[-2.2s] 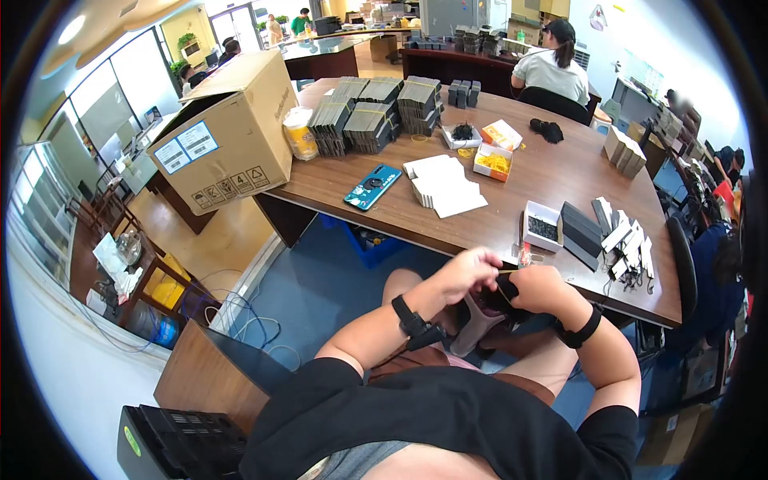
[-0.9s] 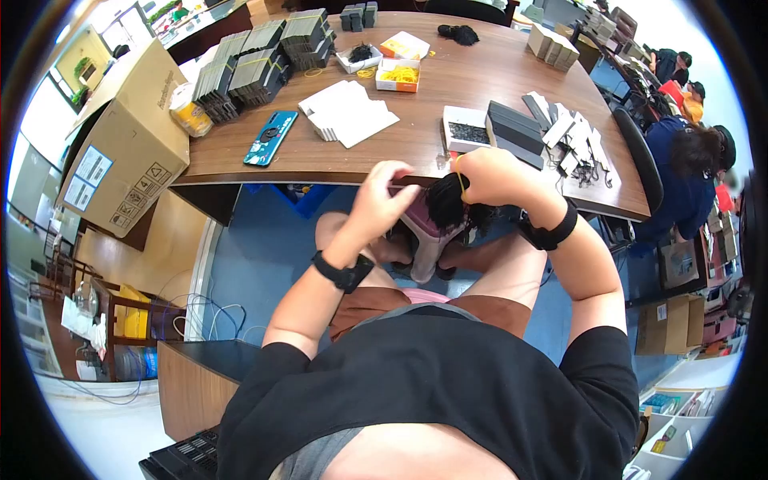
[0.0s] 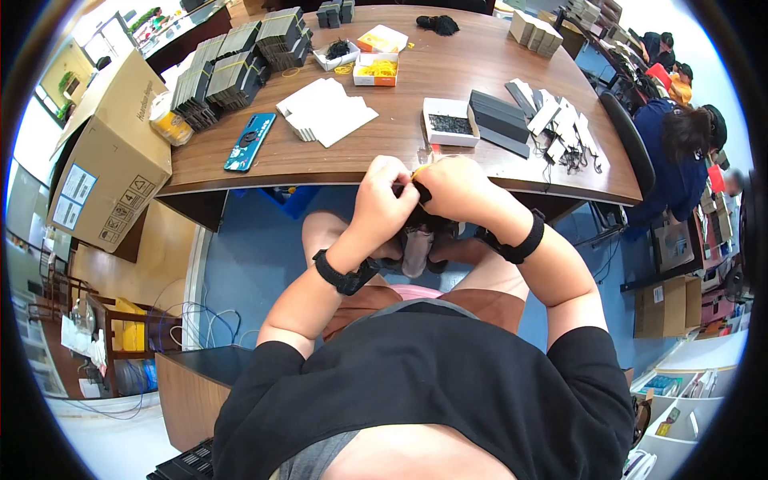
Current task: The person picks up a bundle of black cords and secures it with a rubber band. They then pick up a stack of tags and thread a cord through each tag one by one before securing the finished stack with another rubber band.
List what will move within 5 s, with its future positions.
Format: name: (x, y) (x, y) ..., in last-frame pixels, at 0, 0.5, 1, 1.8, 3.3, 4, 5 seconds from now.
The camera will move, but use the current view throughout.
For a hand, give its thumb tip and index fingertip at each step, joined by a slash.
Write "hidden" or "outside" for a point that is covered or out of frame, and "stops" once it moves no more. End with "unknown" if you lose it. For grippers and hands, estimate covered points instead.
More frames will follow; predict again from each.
bundle of black cords: (428, 209) (431, 209) (439, 211) (431, 196) (420, 178) (390, 112) (391, 122)
yellow rubber band: (416, 173) hidden hidden hidden (418, 195) (383, 133) (389, 131)
left hand: (410, 185)/(402, 182) (425, 192)/(424, 175) (426, 210)/(427, 184) (420, 202)/(424, 185) (410, 191)/(405, 157) (336, 147)/(328, 134) (322, 122)/(313, 115)
right hand: (432, 204)/(430, 190) (434, 203)/(427, 184) (431, 210)/(424, 191) (435, 202)/(434, 186) (418, 175)/(406, 147) (391, 159)/(380, 133) (501, 161)/(504, 146)

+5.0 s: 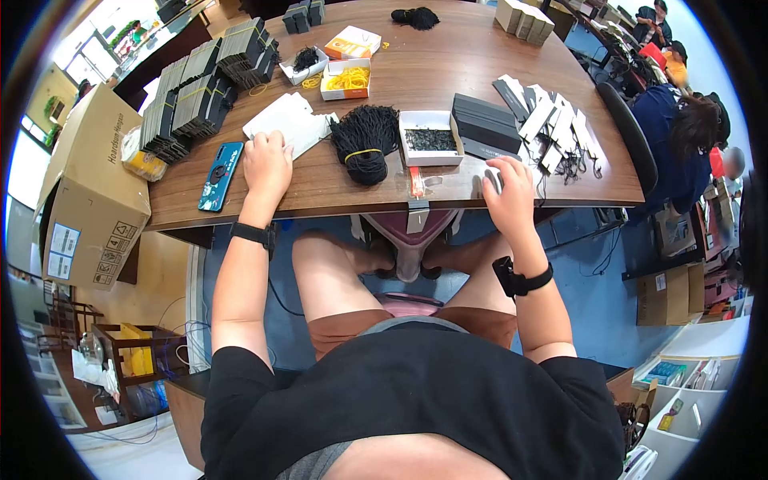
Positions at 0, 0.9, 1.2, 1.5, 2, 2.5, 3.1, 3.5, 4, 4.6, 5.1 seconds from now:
bundle of black cords: (365, 142) (361, 136) (360, 130) (366, 125) (365, 139) stops
single black cord: hidden hidden hidden hidden hidden hidden hidden (393, 239) (408, 264) (415, 267) (426, 249)
left hand: (290, 150)/(278, 144) (359, 198)/(348, 184) (357, 189)/(344, 157) (358, 174)/(356, 152) (353, 168)/(349, 148) (395, 221)/(430, 235) (391, 214)/(409, 219) (410, 247)/(421, 247) (415, 278)/(417, 271) (407, 297)/(409, 293) (405, 288)/(416, 277)
right hand: (488, 181)/(491, 165) (368, 174)/(372, 164) (360, 179)/(366, 175) (363, 164)/(365, 168) (429, 150)/(425, 148) (404, 269)/(408, 266) (397, 284)/(397, 273) (414, 235)/(406, 229) (416, 245)/(403, 252) (408, 250)/(393, 256) (442, 220)/(435, 218)

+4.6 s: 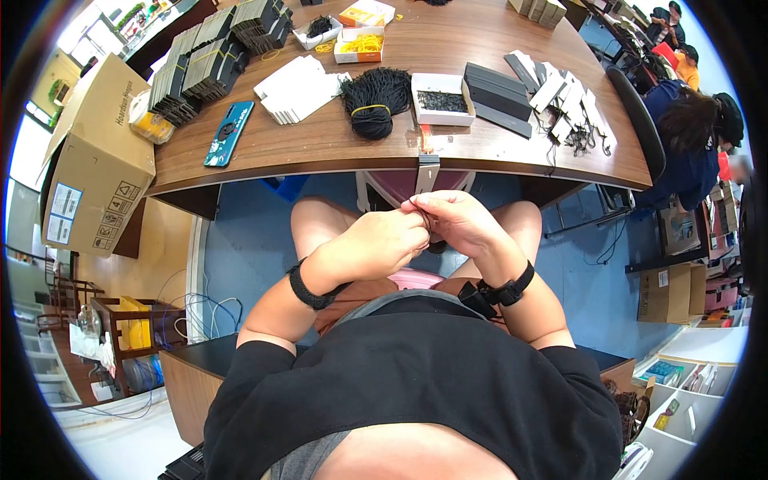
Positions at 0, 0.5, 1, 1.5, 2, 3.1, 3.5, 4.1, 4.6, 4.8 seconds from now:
single black cord: (425, 217) (437, 197) (424, 193) (428, 177) (412, 144) (409, 173) (425, 182) (416, 183) stops
left hand: (416, 249)/(418, 245) (413, 241)/(425, 231) (416, 178)/(432, 176) (422, 183)/(426, 190) (404, 156)/(412, 157) (404, 179)/(407, 173) (415, 195)/(418, 187) (413, 192)/(419, 194) (405, 187)/(409, 187) (410, 191)/(414, 191)
right hand: (418, 198)/(403, 206) (455, 169)/(447, 166) (424, 178)/(422, 169) (438, 175)/(423, 175) (457, 100)/(459, 99) (453, 146)/(445, 126) (447, 172)/(449, 164) (421, 194)/(419, 186) (426, 183)/(422, 174) (421, 189)/(420, 179)

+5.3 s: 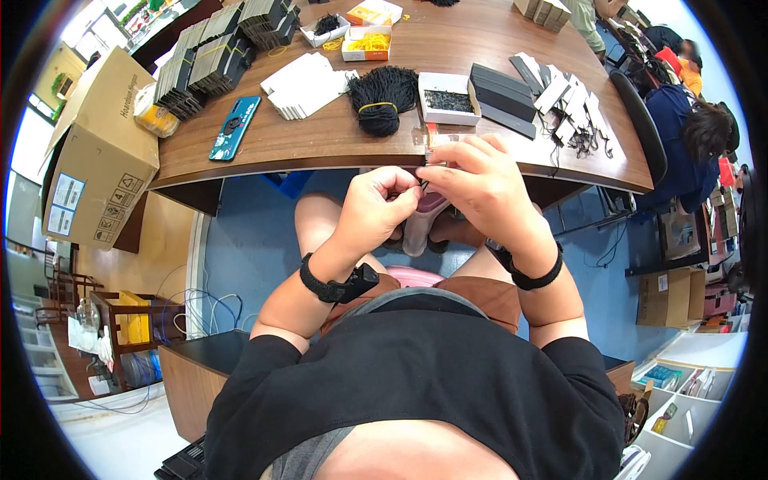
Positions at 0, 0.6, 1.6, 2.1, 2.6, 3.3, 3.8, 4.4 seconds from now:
single black cord: (424, 186) (423, 190) (432, 203) (434, 200) (433, 194) (434, 185) (446, 193) (443, 189)
left hand: (419, 190)/(419, 192) (402, 174)/(405, 185) (428, 207)/(429, 202) (432, 208)/(433, 199) (427, 199)/(426, 192) (426, 190)/(432, 184) (434, 199)/(438, 192) (434, 196)/(437, 189)
right hand: (439, 189)/(431, 174) (448, 212)/(444, 196) (437, 206)/(439, 212) (443, 197)/(441, 214) (434, 204)/(435, 200) (442, 195)/(444, 185) (456, 194)/(461, 191) (452, 192)/(446, 177)

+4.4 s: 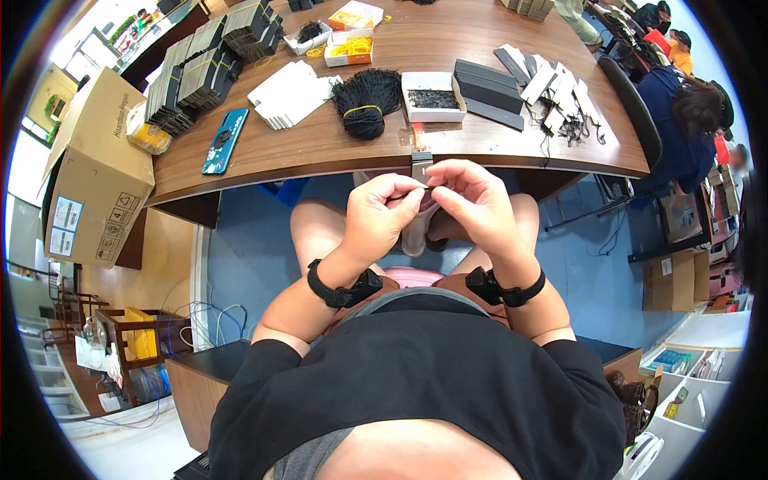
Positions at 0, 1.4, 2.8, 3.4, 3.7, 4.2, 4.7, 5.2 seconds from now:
single black cord: (427, 188) (430, 191) (429, 212) (425, 187) (424, 179) (424, 182) (420, 195) (422, 196)
long grey tag: (420, 172) (420, 172) (420, 172) (420, 172) (420, 172) (418, 178) (413, 195) (413, 198)
left hand: (419, 195)/(422, 189) (424, 195)/(426, 193) (424, 212)/(421, 214) (423, 188)/(422, 186) (420, 188)/(420, 184) (419, 190)/(422, 190) (415, 201)/(418, 203) (413, 202)/(415, 205)
right hand: (437, 191)/(430, 176) (435, 194)/(430, 186) (431, 215)/(431, 218) (423, 192)/(423, 196) (434, 176)/(428, 163) (428, 178)/(430, 169) (423, 198)/(425, 194) (422, 177)/(422, 181)

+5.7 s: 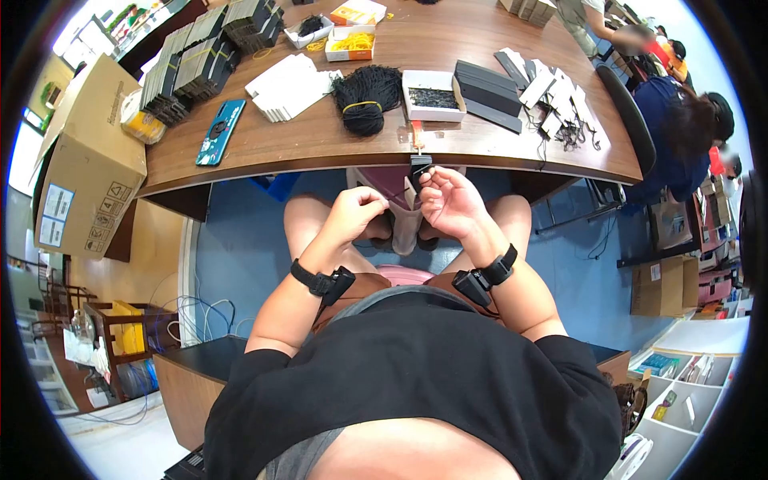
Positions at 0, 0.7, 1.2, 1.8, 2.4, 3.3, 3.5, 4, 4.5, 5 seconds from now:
single black cord: (404, 194) (408, 207) (430, 183) (460, 170) (447, 188) hidden hidden hidden hidden hidden
long grey tag: hidden hidden (429, 202) (430, 219) (424, 233) (451, 232) (441, 237) (576, 102) hidden hidden
left hand: (385, 203)/(385, 205) (402, 207)/(413, 210) (438, 217)/(441, 181) (440, 213)/(455, 206) (448, 223)/(460, 213) (457, 242)/(437, 245) (433, 252)/(428, 237) (384, 166)/(388, 143) (402, 183)/(399, 165) (409, 164)/(409, 152)
right hand: (438, 169)/(431, 171) (415, 216)/(415, 207) (441, 183)/(436, 187) (474, 155)/(464, 160) (465, 156)/(458, 153) (493, 196)/(486, 195) (446, 239)/(447, 223) (570, 113)/(569, 114) (491, 158)/(491, 148) (453, 87)/(451, 73)

